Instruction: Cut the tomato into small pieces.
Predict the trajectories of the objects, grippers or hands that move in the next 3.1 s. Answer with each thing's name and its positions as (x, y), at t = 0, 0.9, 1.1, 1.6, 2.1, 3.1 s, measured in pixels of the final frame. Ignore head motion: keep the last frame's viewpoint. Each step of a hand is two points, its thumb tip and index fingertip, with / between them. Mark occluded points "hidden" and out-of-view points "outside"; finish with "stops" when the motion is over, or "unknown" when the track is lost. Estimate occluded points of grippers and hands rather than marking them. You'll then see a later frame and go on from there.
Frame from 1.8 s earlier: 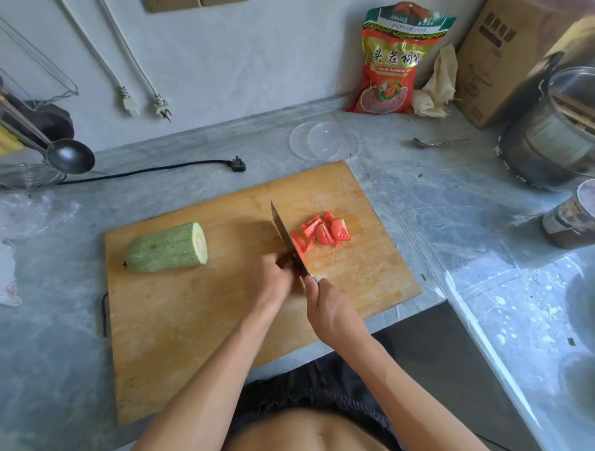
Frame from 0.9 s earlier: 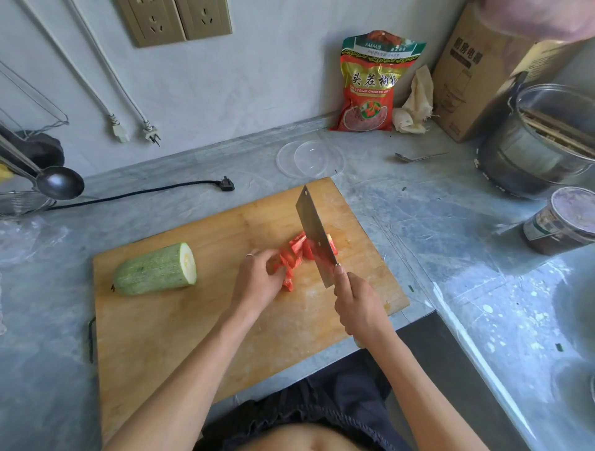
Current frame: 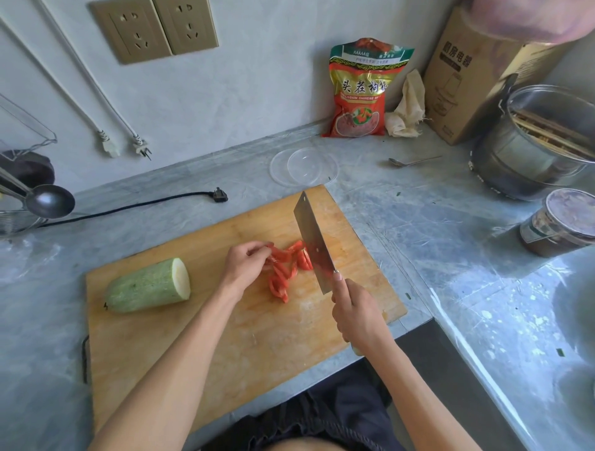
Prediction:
steel kitchen cleaver: (318, 250) (267, 220) (263, 218) (262, 219) (271, 206) (330, 238)
left hand: (267, 252)/(275, 249) (263, 240)/(267, 239) (265, 241)/(270, 240) (269, 240)/(272, 236) (264, 251)/(268, 251) (287, 283)/(273, 256)
right hand: (336, 271)/(336, 303) (280, 248)/(280, 259) (291, 242)/(277, 252) (276, 241)/(284, 259) (290, 224)/(288, 252) (343, 261)/(348, 293)

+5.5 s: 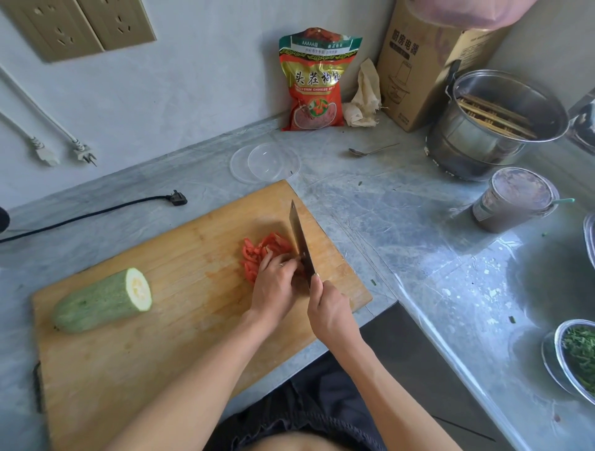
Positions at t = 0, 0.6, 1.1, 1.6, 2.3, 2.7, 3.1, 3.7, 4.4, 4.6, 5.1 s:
steel kitchen cleaver: (302, 245) (322, 240) (327, 234) (326, 218) (298, 201) (296, 203) (293, 203) (284, 206) (313, 213) (308, 221) (287, 238)
red tomato pieces: (265, 256) (281, 263) (283, 264) (276, 252) (277, 248) (277, 251) (277, 251) (277, 251) (273, 251) (277, 254) (268, 261)
left hand: (298, 276)/(300, 271) (279, 243)/(285, 243) (284, 245)/(290, 241) (290, 211)/(287, 208) (288, 214)/(279, 206) (292, 215)/(290, 214) (283, 217)/(291, 215) (287, 220)/(286, 219) (266, 224)/(278, 219) (275, 253)/(283, 242) (256, 258)/(257, 245)
right hand: (313, 276)/(313, 297) (339, 261)/(332, 293) (343, 251)/(337, 284) (343, 232)/(338, 264) (314, 219)/(329, 245) (313, 223)/(329, 246) (310, 222)/(323, 246) (303, 222)/(318, 243) (332, 229)/(330, 251) (326, 236)/(329, 262) (309, 259)/(318, 287)

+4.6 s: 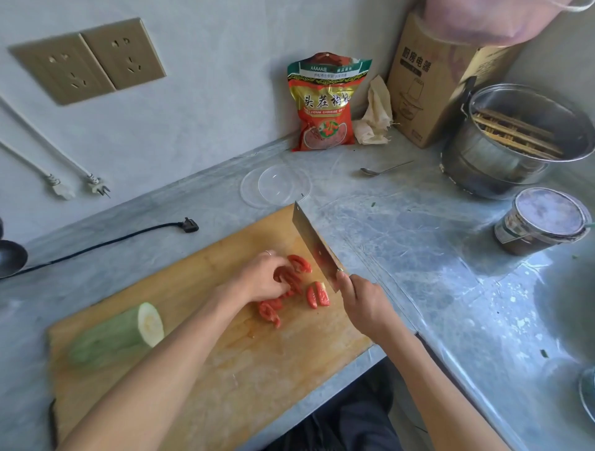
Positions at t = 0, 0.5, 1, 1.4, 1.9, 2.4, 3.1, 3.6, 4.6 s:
steel kitchen cleaver: (320, 252) (299, 273) (288, 290) (297, 293) (289, 298) (285, 293) (288, 280) (292, 271) (264, 258)
red tomato pieces: (289, 287) (280, 294) (279, 300) (288, 294) (285, 296) (289, 293) (277, 301) (278, 294) (273, 296)
left hand: (287, 284)/(294, 271) (267, 290)/(268, 275) (265, 305)/(269, 300) (282, 296)/(287, 290) (279, 304)/(286, 290) (271, 309)/(287, 291) (250, 293)/(257, 284) (267, 283)/(262, 278) (260, 274)/(264, 283)
right hand: (339, 270)/(343, 294) (322, 296)/(332, 324) (311, 317)/(327, 345) (318, 318)/(327, 349) (312, 321)/(317, 350) (307, 319)/(320, 344) (305, 304)/(310, 329) (311, 295)/(308, 322) (276, 283)/(279, 303)

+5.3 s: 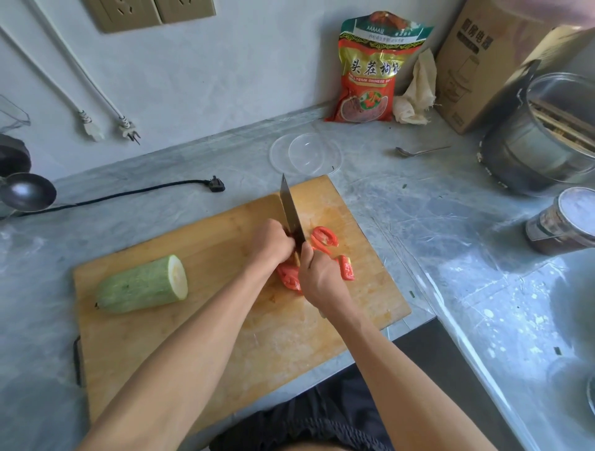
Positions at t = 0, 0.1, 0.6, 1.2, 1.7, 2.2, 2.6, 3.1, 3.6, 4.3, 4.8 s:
steel kitchen cleaver: (294, 219) (292, 218) (312, 214) (321, 243) (338, 248) (349, 255) (355, 253) (341, 247) (348, 252) (290, 266) (288, 270)
red tomato pieces: (306, 259) (306, 259) (303, 267) (301, 270) (305, 270) (303, 271) (299, 267) (303, 263) (311, 248) (310, 255) (310, 255)
left hand: (293, 241)/(292, 248) (290, 242)/(291, 246) (288, 267)/(293, 266) (293, 274)/(292, 271) (270, 262)/(281, 253) (315, 298)/(264, 250) (298, 297)/(261, 241) (319, 294)/(275, 237) (326, 253)/(293, 219) (239, 266)/(236, 257) (244, 290)/(248, 279)
right hand: (304, 254)/(299, 258) (303, 252)/(298, 257) (329, 236)/(321, 270) (339, 266)/(333, 297) (354, 272)/(346, 303) (357, 282)/(358, 310) (368, 275)/(368, 307) (357, 269)/(363, 300) (367, 277)/(372, 309) (318, 284)/(323, 318) (314, 286)/(318, 317)

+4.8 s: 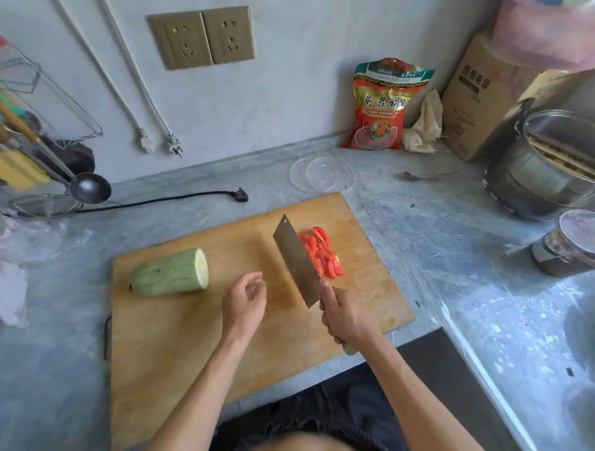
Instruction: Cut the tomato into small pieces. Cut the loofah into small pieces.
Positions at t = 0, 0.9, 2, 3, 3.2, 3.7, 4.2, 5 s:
steel kitchen cleaver: (299, 264) (316, 245) (353, 249) (235, 256) (226, 258) (209, 266) (221, 277) (221, 273)
pale green loofah half: (170, 272) (170, 272) (170, 272) (172, 271) (180, 266) (183, 273) (196, 278) (180, 291)
left hand: (259, 284)/(263, 275) (274, 261)/(279, 259) (306, 263)/(301, 238) (203, 261)/(138, 264) (195, 282)/(154, 247) (178, 262)/(166, 269) (194, 266)/(184, 274) (201, 298)/(183, 259)
right hand: (322, 280)/(325, 309) (342, 266)/(348, 292) (365, 266)/(373, 289) (256, 268)/(267, 299) (245, 273)/(258, 302) (228, 278)/(241, 306) (241, 287)/(257, 314) (241, 293)/(252, 318)

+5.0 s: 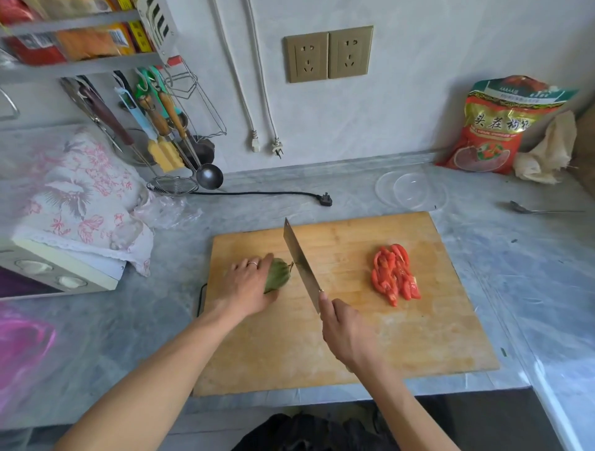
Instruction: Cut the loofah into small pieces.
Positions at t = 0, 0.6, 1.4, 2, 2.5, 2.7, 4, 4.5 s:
steel kitchen cleaver: (305, 270) (289, 269) (278, 253) (282, 248) (283, 253) (282, 254) (275, 243) (276, 250)
left hand: (280, 287)/(270, 249) (272, 290)/(262, 259) (275, 301)/(262, 269) (284, 282)/(261, 255) (282, 286)/(262, 259) (281, 286)/(262, 261) (282, 286)/(262, 261) (282, 289)/(264, 266)
right hand: (321, 293)/(325, 317) (311, 294)/(305, 306) (295, 277)/(307, 302) (298, 274)/(306, 297) (301, 272)/(312, 300) (301, 276)/(303, 297) (293, 263)/(297, 286) (294, 271)/(303, 296)

